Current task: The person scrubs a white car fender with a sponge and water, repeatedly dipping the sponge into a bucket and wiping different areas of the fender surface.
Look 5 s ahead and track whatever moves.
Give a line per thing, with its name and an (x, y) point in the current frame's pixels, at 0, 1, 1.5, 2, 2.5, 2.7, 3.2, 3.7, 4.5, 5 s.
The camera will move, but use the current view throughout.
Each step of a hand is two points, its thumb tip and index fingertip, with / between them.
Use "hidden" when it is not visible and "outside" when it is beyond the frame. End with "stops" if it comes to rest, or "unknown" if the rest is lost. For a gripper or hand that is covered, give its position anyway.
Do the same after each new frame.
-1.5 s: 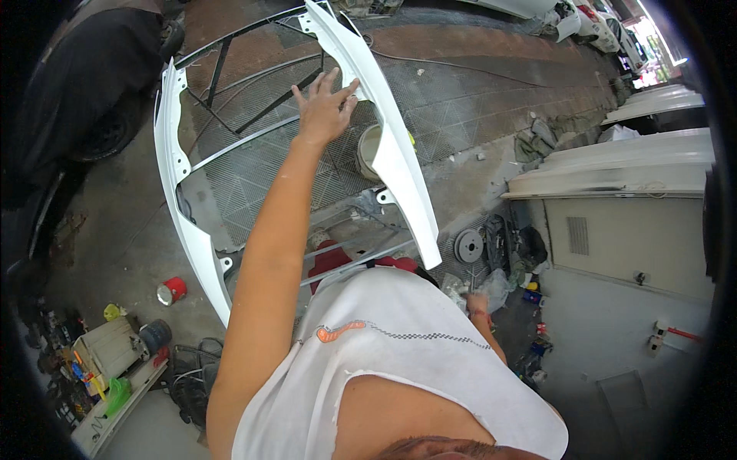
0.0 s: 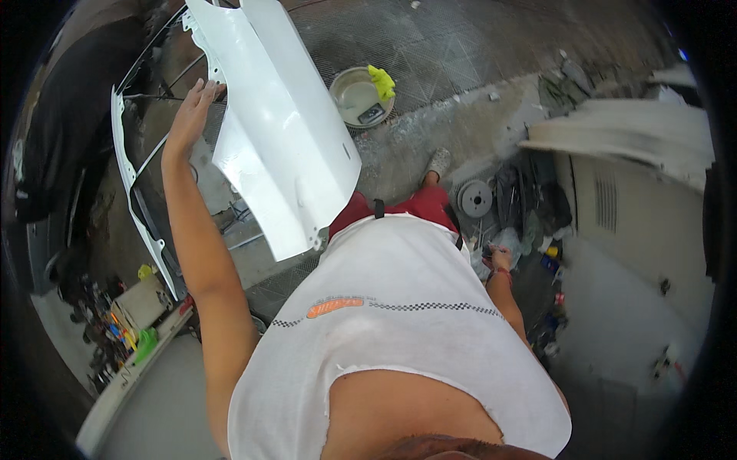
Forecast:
small folded black and yellow sandpaper: (489, 252) (503, 82) (475, 44) (403, 41) (349, 103) stops
black sandpaper sheet with yellow backing: hidden hidden hidden hidden hidden hidden (347, 107) (357, 106) (362, 101) (358, 98)
right hand: (489, 245)/(498, 246) (501, 81)/(504, 71) (472, 41)/(471, 31) (400, 38)/(393, 32) (358, 79)/(348, 66) (352, 81)/(343, 74) (350, 78)/(343, 73) (348, 78)/(342, 72) (355, 96)/(351, 95) (350, 86)/(349, 86)

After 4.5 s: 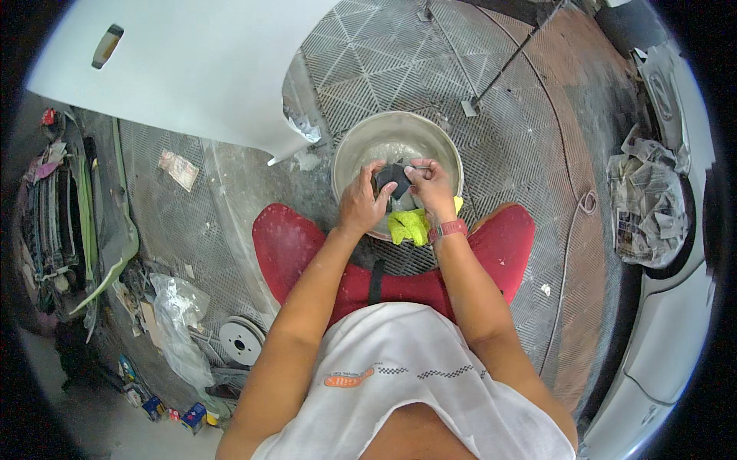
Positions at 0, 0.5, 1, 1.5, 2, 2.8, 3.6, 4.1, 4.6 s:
black sandpaper sheet with yellow backing: (394, 179) (401, 171) (403, 168) (395, 173) (411, 169) (385, 187) (381, 179) (400, 140) (405, 144)
left hand: (394, 185)/(381, 162) (391, 178)/(377, 154) (388, 170)/(381, 159) (383, 166)/(369, 173) (386, 175)/(377, 177) (374, 166)/(370, 159) (361, 172)/(368, 161) stops
right hand: (406, 168)/(410, 162) (427, 158)/(428, 156) (419, 166)/(420, 162) (415, 186)/(412, 169) (442, 165)/(436, 163) (390, 191)/(397, 172) (368, 180)/(389, 173) (410, 122)/(397, 118) (409, 140)/(403, 127)

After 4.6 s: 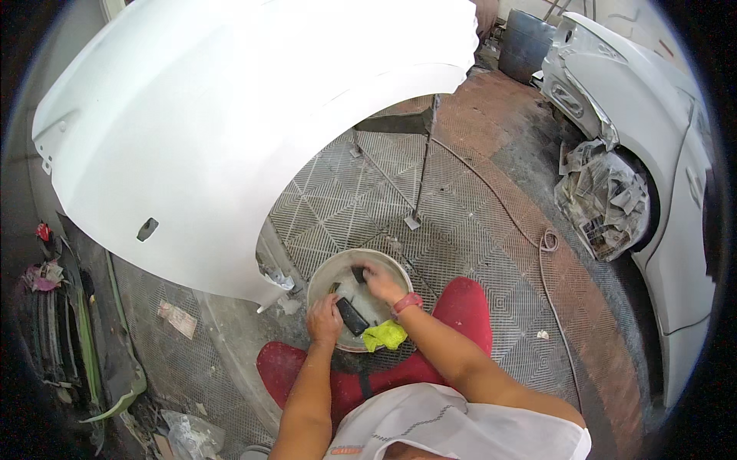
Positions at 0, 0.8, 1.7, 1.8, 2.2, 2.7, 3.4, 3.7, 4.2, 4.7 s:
black sandpaper sheet with yellow backing: (360, 274) (240, 174) (400, 53) (455, 30) (460, 14) (307, 18) (133, 200) (94, 175) (77, 188) (67, 162)
left hand: (333, 303)/(334, 297) (178, 276)/(181, 270) (169, 284)/(182, 260) unknown
right hand: (362, 270)/(355, 261) (245, 234)/(221, 183) (358, 67)/(397, 27) (414, 25)/(444, 13) outside (275, 49)/outside (155, 246)/(110, 207) (104, 194)/(82, 154) (86, 214)/(65, 181) (81, 193)/(57, 165)

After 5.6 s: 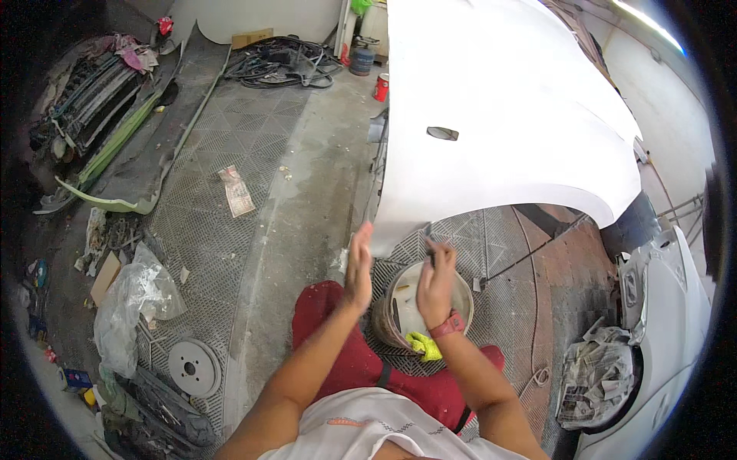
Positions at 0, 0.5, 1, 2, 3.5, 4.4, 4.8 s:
black sandpaper sheet with yellow backing: (431, 245) (395, 53) (377, 23) (370, 228) (398, 155) (377, 205) (370, 222)
left hand: (365, 232)/(369, 212) (411, 76)/(385, 48) (385, 22)/(388, 26) (375, 239)/(369, 220) (400, 184)/(393, 159) (388, 40)/(390, 27) (375, 230)/(368, 208)
right hand: (417, 269)/(425, 242) (480, 181)/(478, 183) (467, 181)/(471, 182) (481, 180)/(473, 197) (483, 180)/(474, 193) (466, 181)/(468, 188) (466, 180)/(463, 188)

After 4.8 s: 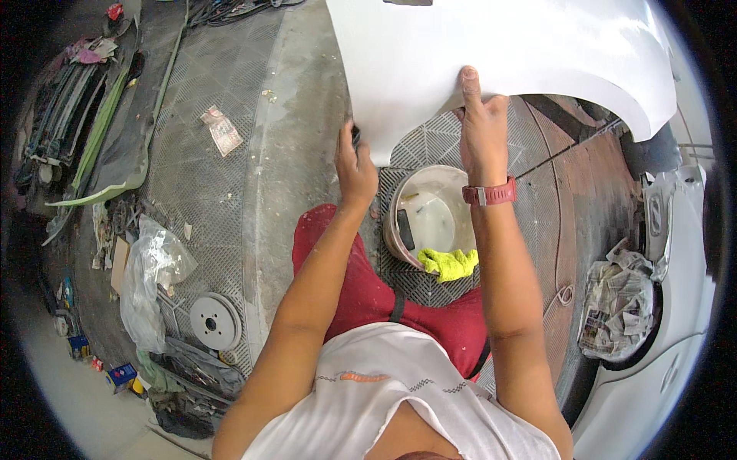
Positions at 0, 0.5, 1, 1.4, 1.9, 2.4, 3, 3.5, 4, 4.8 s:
black sandpaper sheet with yellow backing: (355, 136) (352, 161) (384, 145) (362, 164) (440, 129) (443, 216) (425, 236) (435, 200) (427, 239) (424, 237)
left hand: (361, 143)/(350, 119) (359, 167)/(346, 147) (371, 137)/(377, 131) (353, 156)/(366, 141) (401, 124)/(435, 111) (439, 228)/(435, 221) (424, 237)/(419, 233) (423, 218)/(412, 206) (415, 102)/(323, 84) (391, 127)/(322, 100)
right hand: (464, 71)/(464, 83) (461, 71)/(467, 78) (465, 69)/(456, 89) (479, 70)/(465, 92) (483, 76)/(472, 89) (448, 200)/(447, 197) (423, 217)/(416, 213) (440, 200)/(436, 181) (430, 242)/(424, 227) (430, 245)/(425, 226)

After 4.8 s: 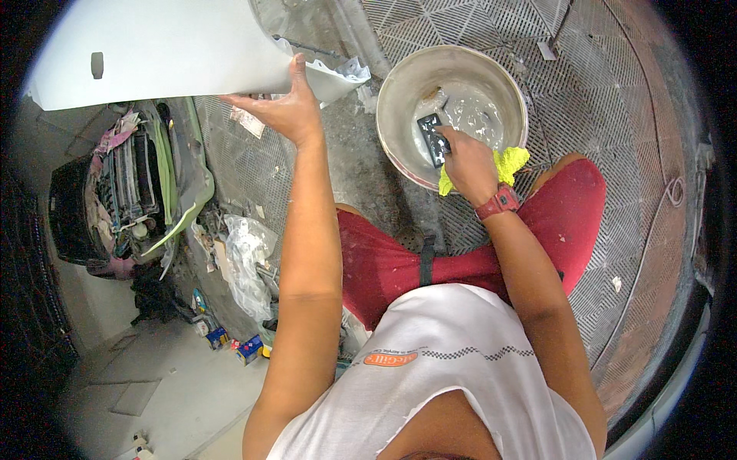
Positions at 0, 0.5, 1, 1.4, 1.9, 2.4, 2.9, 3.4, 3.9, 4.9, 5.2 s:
small folded black and yellow sandpaper: (431, 95) (431, 95) (431, 95) (431, 95) (446, 92) (432, 77) (357, 57) (306, 57) (296, 36) (316, 55) (310, 31)
black sandpaper sheet with yellow backing: (444, 145) (432, 142) (295, 132) (301, 118) (316, 104) (316, 102) (324, 100) stops
left hand: (303, 57)/(219, 91) (394, 141)/(376, 119) (282, 118)/(282, 106) (288, 90)/(285, 88) (298, 77)/(303, 83) (297, 77)/(301, 71) (299, 72)/(299, 67) (304, 70)/(303, 66) (295, 72)/(301, 63) stops
right hand: (455, 153)/(441, 131) (433, 145)/(431, 128) (454, 95)/(456, 87) (466, 106)/(465, 102) (456, 104)/(449, 96) (459, 78)/(452, 60) (381, 49)/(384, 39) (313, 65)/(319, 44) (321, 36)/(321, 21) (328, 46)/(326, 38) (310, 39)/(322, 25)

